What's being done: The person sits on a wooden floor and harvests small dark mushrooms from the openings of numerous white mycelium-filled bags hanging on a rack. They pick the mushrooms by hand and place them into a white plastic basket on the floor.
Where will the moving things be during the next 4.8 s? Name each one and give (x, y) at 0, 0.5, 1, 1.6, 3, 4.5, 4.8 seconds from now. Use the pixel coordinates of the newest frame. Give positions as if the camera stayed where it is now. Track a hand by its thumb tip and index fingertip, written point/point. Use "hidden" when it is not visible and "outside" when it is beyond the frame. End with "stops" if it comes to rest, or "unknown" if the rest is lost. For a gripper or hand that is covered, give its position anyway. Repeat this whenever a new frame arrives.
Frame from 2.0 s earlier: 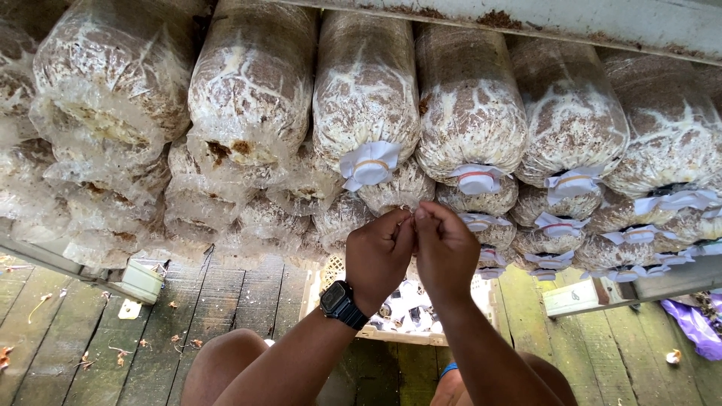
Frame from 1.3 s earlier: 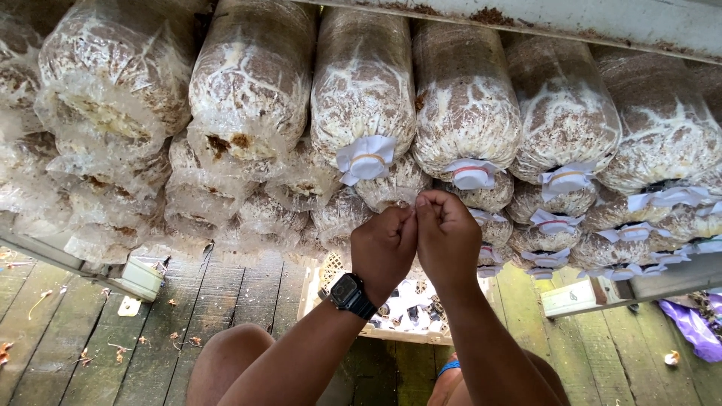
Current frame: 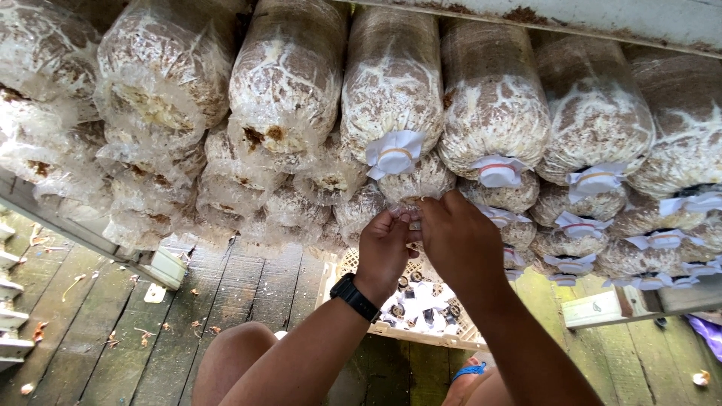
left hand: (403, 215)/(416, 216) (401, 215)/(412, 217) (400, 212)/(406, 216) (397, 215)/(402, 214) (384, 203)/(393, 208) (389, 213)/(387, 207) (416, 226)/(416, 217)
right hand: (428, 215)/(424, 205) (425, 220)/(434, 211) (421, 217)/(424, 215) (410, 218)/(412, 216) (404, 224)/(401, 217) (401, 229)/(392, 214) (437, 218)/(440, 222)

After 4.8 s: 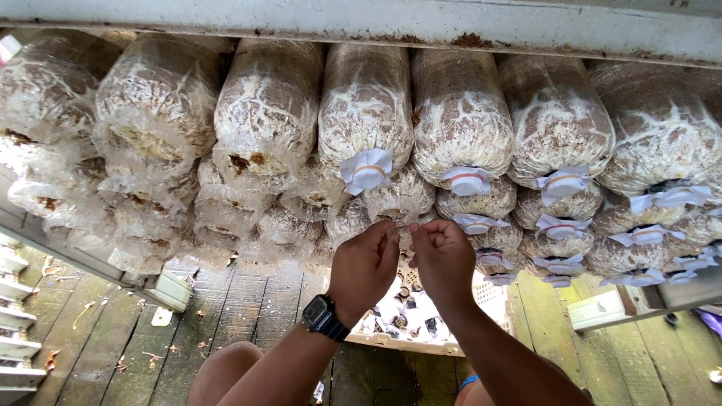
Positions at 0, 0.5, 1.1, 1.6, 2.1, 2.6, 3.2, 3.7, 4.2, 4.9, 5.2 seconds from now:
mycelium bag with clear plastic neck: (399, 201) (398, 198) (397, 198) (399, 199) (399, 196) (402, 193) (403, 191) (403, 193) (412, 189) (407, 189) (400, 194)
left hand: (395, 235)/(395, 226) (403, 231)/(413, 232) (387, 241)/(389, 230) (392, 237)/(395, 231) (394, 225)/(402, 221) (411, 208)/(417, 222) (416, 207)/(421, 218) (395, 216)/(397, 211) (394, 201)/(403, 197) (385, 206)/(397, 200) (374, 205)/(380, 198)
right hand: (416, 226)/(419, 230) (412, 224)/(416, 221) (414, 221)/(419, 237) (413, 233)/(407, 225) (405, 228)/(417, 239) (413, 219)/(419, 245) (414, 230)/(421, 244) (414, 220)/(429, 228) (430, 213)/(423, 200) (417, 206)/(410, 200) (420, 206)/(412, 204)

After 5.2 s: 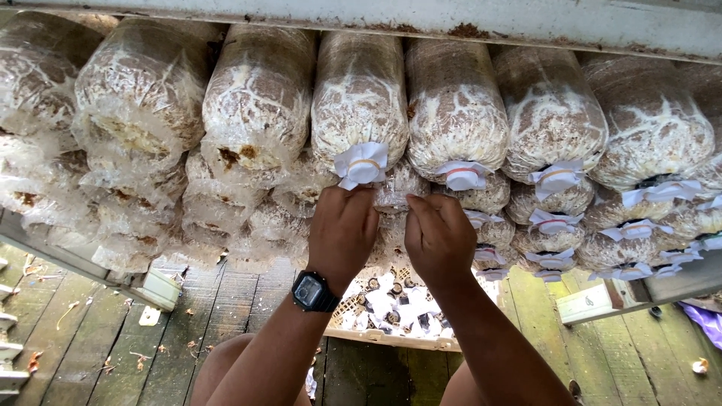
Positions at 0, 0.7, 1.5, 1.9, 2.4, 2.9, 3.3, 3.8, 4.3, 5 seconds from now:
left hand: (368, 201)/(374, 194) (362, 216)/(355, 225) (362, 219)/(358, 241) (363, 218)/(357, 247) (371, 241)/(374, 250) (436, 248)/(440, 252) (463, 218)/(445, 230) (462, 222)/(464, 216) (468, 221)/(465, 218) (463, 222)/(462, 222)
right hand: (415, 202)/(407, 200) (381, 199)/(375, 202) (383, 239)/(386, 236) (395, 232)/(401, 226) (461, 241)/(460, 239) (463, 253)/(477, 269) (473, 235)/(477, 238) (487, 231)/(485, 224) (479, 231)/(478, 227) (478, 228)/(477, 220)

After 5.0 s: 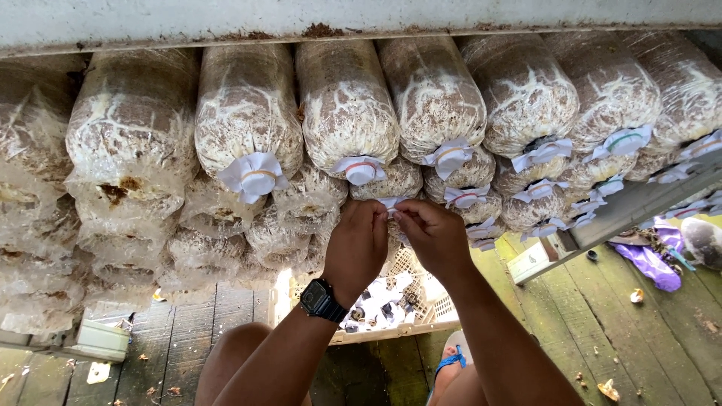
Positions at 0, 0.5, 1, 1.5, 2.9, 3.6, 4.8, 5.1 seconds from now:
white paper cover: (390, 204) (389, 203) (390, 203) (391, 203) (388, 210) (399, 229) (403, 231) (403, 233)
left hand: (381, 213)/(381, 213) (385, 213)/(385, 214) (386, 215)/(383, 222) (386, 219)/(381, 226) (368, 238)/(375, 228) (390, 244)/(390, 249) (378, 210)/(376, 202) (382, 212)/(381, 209)
right hand: (398, 215)/(397, 208) (402, 214)/(400, 210) (402, 210)/(396, 208) (395, 221)/(395, 217) (415, 230)/(415, 224) (411, 215)/(409, 209) (409, 214)/(406, 200) (403, 216)/(402, 203)

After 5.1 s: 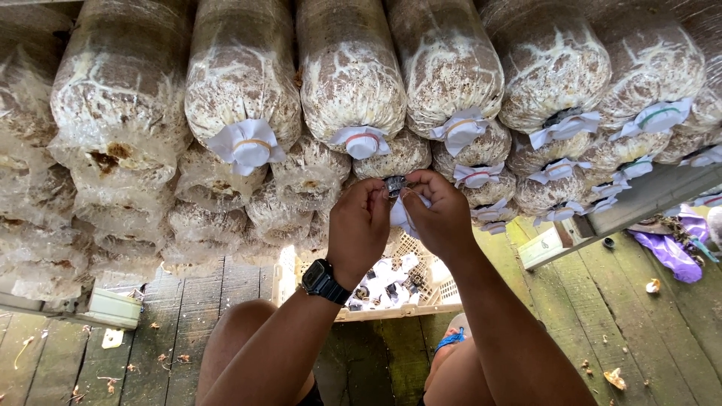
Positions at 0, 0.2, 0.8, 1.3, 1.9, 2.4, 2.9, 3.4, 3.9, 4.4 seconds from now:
white paper cover: (405, 214) (404, 215) (405, 216) (400, 214) (403, 221) (404, 221) (397, 227) (405, 230) (407, 221) (404, 219)
left hand: (384, 191)/(384, 188) (380, 190)/(383, 194) (385, 210)/(384, 208) (373, 192)/(386, 197) (382, 203)/(392, 204) (383, 199)/(378, 186) (381, 199)/(380, 188) (384, 202)/(383, 182) stops
right hand: (406, 196)/(406, 183) (408, 197)/(405, 191) (407, 198)/(402, 196) (417, 192)/(408, 184) (421, 199)/(412, 187) (415, 197)/(407, 190) (411, 204)/(404, 200) (413, 206)/(404, 197) (422, 189)/(409, 178) (415, 191)/(404, 185)

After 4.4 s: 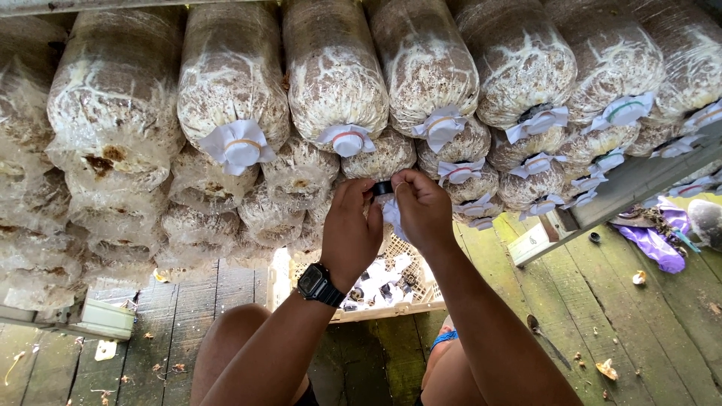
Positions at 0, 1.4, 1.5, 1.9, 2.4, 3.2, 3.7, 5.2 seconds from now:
mycelium bag with clear plastic neck: (379, 159) (377, 163) (377, 163) (377, 163) (377, 163) (377, 163) (380, 166) (380, 175)
white paper cover: (391, 214) (395, 301) (393, 302) (371, 293) (366, 296) hidden hidden hidden
black plastic ring: (382, 188) (381, 277) (377, 279) (358, 281) (357, 292) hidden hidden hidden
left hand: (371, 203)/(371, 183) (390, 284)/(387, 273) (395, 295)/(385, 277) (361, 285)/(356, 284) (356, 289)/(354, 291) (376, 278)/(380, 275) (372, 203)/(368, 191) (370, 210)/(363, 226)
right hand: (401, 187)/(390, 181) (386, 273)/(380, 275) (379, 272)/(376, 279) (370, 279)/(369, 283) (366, 285)/(372, 291) (393, 272)/(382, 273) (387, 204)/(389, 189) (392, 207)/(389, 217)

